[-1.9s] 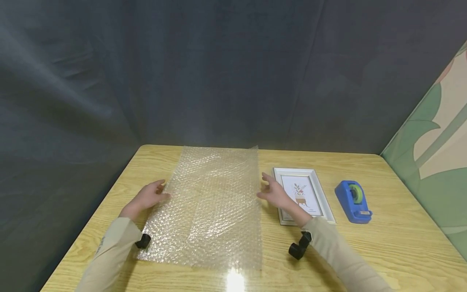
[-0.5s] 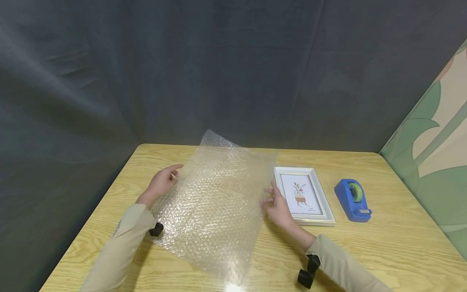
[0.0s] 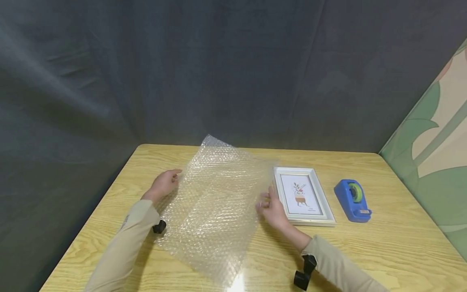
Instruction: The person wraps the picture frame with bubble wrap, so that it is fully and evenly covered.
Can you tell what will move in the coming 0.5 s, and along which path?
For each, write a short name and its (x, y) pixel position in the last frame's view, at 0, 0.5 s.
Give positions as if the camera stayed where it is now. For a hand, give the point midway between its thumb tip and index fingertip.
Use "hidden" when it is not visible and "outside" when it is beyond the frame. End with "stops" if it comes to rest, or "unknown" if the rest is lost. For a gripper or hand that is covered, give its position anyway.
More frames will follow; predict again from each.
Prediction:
left hand: (184, 175) (168, 187)
right hand: (270, 197) (277, 183)

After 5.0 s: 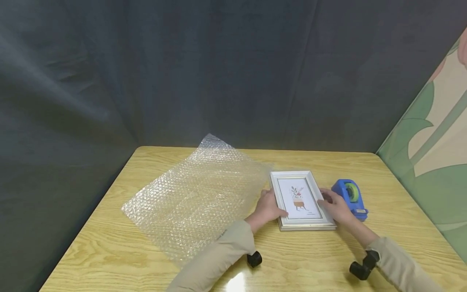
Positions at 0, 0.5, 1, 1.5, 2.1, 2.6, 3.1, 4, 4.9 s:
white picture frame: (301, 199) (302, 200) (305, 191) (300, 180) (268, 170) (240, 171) (223, 177) (209, 185) (208, 189)
left hand: (289, 203) (289, 202) (290, 193) (283, 180) (251, 172) (223, 174) (207, 179) (195, 187) (195, 191)
right hand: (324, 195) (328, 195) (332, 188) (326, 176) (295, 169) (270, 174) (251, 181) (234, 191) (232, 194)

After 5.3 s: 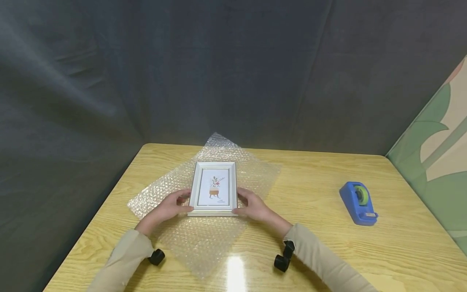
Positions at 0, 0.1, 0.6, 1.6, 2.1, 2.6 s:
left hand: (197, 199) (197, 199) (193, 200) (193, 198) (193, 194) (194, 188)
right hand: (238, 199) (237, 200) (234, 201) (233, 201) (233, 223) (227, 241)

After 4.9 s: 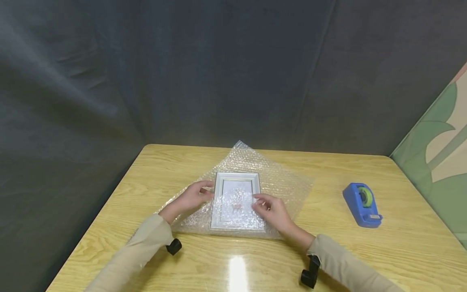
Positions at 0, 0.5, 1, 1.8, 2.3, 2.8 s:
left hand: (219, 189) (223, 194) (225, 198) (227, 201) stops
right hand: (258, 202) (258, 204) (260, 201) (265, 194) (271, 163) (270, 161)

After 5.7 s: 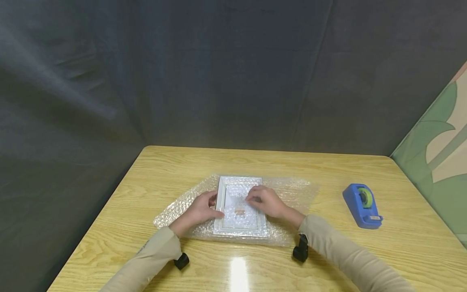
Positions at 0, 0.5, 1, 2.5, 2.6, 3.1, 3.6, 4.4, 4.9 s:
left hand: (228, 203) (227, 203) (227, 200) (245, 203) unknown
right hand: (252, 202) (251, 207) (250, 211) (256, 199) (262, 194) (312, 182) (323, 183) (316, 194) (300, 185)

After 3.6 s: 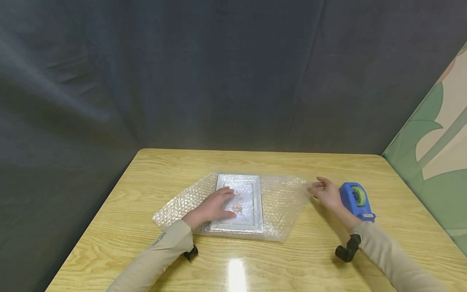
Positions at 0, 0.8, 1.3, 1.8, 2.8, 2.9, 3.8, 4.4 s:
clear bubble wrap sheet: (235, 205) (235, 205) (232, 205) (227, 205) stops
right hand: (318, 183) (310, 194) (295, 185) (262, 186) (246, 201) (246, 202) (250, 199) (253, 187)

